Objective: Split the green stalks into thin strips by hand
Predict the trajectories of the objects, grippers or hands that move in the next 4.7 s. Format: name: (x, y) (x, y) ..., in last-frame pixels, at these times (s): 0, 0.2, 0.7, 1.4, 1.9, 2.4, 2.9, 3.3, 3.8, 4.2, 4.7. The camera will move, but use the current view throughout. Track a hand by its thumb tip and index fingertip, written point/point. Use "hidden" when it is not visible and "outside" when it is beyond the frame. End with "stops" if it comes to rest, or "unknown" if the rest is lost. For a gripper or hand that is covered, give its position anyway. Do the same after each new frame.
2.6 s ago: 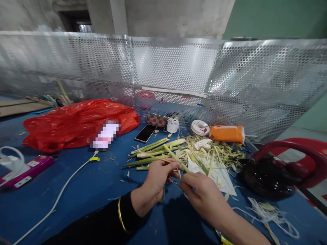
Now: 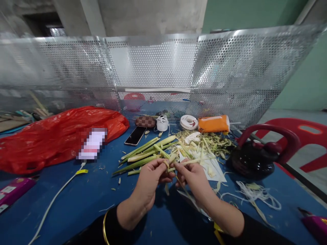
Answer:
partly split green stalk: (169, 161) (169, 159) (166, 161) (167, 162) (168, 162) (169, 161) (172, 161) (169, 162) (171, 164) (174, 165) (175, 167)
left hand: (171, 162)/(171, 163) (168, 161)/(169, 160) (163, 159)/(166, 161) (174, 169)/(175, 170) (176, 168)/(173, 173) (173, 166)/(172, 168) (176, 170)/(177, 167) (170, 162)/(168, 162) (180, 175)/(182, 175) (183, 176)/(183, 178) (179, 172)/(180, 172)
right hand: (173, 161)/(178, 172) (173, 161)/(174, 170) (169, 173)/(170, 176) (173, 175)/(170, 179) (170, 185)/(164, 185) (173, 166)/(179, 173) (176, 163)/(182, 171) (172, 169)/(175, 168) (179, 166)/(173, 168) (179, 162)/(181, 171) (177, 165)/(176, 163)

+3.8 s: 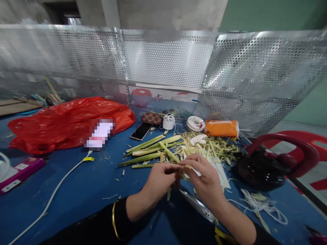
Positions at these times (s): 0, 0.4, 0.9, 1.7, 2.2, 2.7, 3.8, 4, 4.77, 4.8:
left hand: (185, 174)/(187, 174) (189, 175)/(188, 177) (185, 171)/(185, 171) (181, 167)/(178, 167) (180, 168)/(176, 165) (179, 169)/(176, 167) (182, 172)/(176, 170) (179, 174)/(176, 172) (175, 179)/(180, 170) (175, 180)/(180, 170)
right hand: (186, 166)/(179, 166) (185, 162)/(186, 171) (182, 164)/(181, 162) (201, 153)/(193, 155) (186, 164)/(188, 172) (187, 167)/(183, 169) (188, 168)/(192, 176) (184, 168)/(186, 175) (184, 170)/(182, 176) (184, 170)/(182, 175)

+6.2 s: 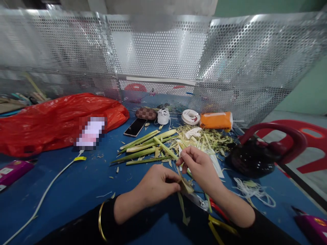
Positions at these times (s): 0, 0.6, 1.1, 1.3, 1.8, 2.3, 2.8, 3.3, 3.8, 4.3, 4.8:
partly split green stalk: (181, 170) (180, 166) (182, 175) (182, 178) (186, 182) (184, 176) (183, 179) (182, 172) (174, 163) (178, 164) (173, 158)
left hand: (178, 189)/(179, 195) (175, 177)/(173, 175) (179, 191)/(187, 184) (181, 194)/(190, 191) (191, 205)/(204, 203) (189, 190)/(183, 173) (191, 188)/(194, 198) (185, 181)/(187, 183) (175, 166)/(178, 164) (174, 168)/(174, 169) (170, 155)/(169, 156)
right hand: (180, 151)/(182, 159) (181, 150)/(183, 159) (178, 158)/(181, 165) (175, 159)/(178, 165) (180, 151)/(184, 158) (191, 141)/(190, 147) (181, 149)/(178, 155) (183, 150)/(177, 151) (178, 165)/(177, 172) (184, 154)/(182, 162) (177, 165)/(179, 172)

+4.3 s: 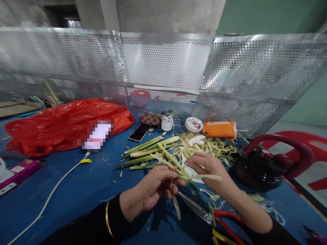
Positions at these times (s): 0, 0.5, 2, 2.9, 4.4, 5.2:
partly split green stalk: (182, 171) (177, 165) (177, 167) (185, 182) (182, 179) (178, 168)
left hand: (179, 175)/(178, 176) (174, 162)/(173, 163) (181, 167)/(177, 170) (190, 189)/(188, 195) (183, 169)/(190, 188) (178, 162)/(180, 173)
right hand: (188, 162)/(186, 169) (181, 172)/(183, 180) (194, 154)/(195, 153) (190, 158)/(189, 150) (184, 172)/(181, 176) (187, 164)/(183, 163)

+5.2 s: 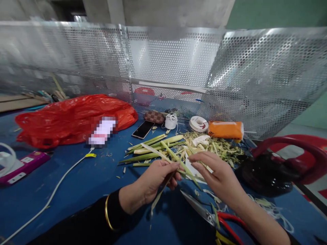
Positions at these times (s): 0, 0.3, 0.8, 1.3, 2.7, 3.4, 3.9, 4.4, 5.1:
partly split green stalk: (182, 167) (179, 166) (178, 165) (178, 161) (185, 171) (181, 172) (180, 172) (178, 164) (177, 162)
left hand: (182, 161)/(184, 172) (185, 167)/(182, 169) (181, 161)/(181, 165) (185, 166)/(185, 162) (192, 178)/(189, 186) (183, 196)/(183, 201) (192, 194)/(187, 202) (178, 160)/(181, 167) (180, 161)/(179, 165)
right hand: (192, 163)/(187, 162) (185, 171)/(183, 176) (185, 173)/(185, 184) (175, 177)/(172, 179) (184, 166)/(189, 173) (176, 181)/(177, 185) (182, 172)/(181, 179) (180, 174)/(180, 163) (180, 181)/(178, 187)

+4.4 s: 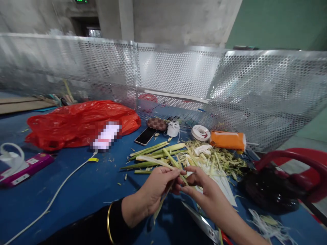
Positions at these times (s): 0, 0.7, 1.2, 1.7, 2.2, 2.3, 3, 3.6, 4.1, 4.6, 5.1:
partly split green stalk: (181, 173) (181, 171) (184, 172) (185, 173) (187, 177) (187, 176) (181, 171) (186, 179) (190, 184) (188, 185) (190, 186)
left hand: (182, 169)/(185, 176) (184, 170)/(182, 174) (184, 172)/(182, 175) (189, 178)/(187, 179) (192, 184)/(195, 188) (192, 181)/(196, 187) (180, 172)/(181, 171) (191, 191)/(199, 195) (193, 198)/(202, 202) (190, 204)/(198, 210) (189, 198)/(193, 201)
right hand: (183, 184)/(183, 172) (183, 191)/(181, 197) (187, 178)/(188, 187) (187, 176)/(188, 187) (188, 179)/(182, 188) (188, 179)/(182, 184) (181, 185)/(190, 200) (189, 176)/(190, 189) (187, 179)/(192, 185) (185, 182)/(190, 189) (187, 177)/(192, 186)

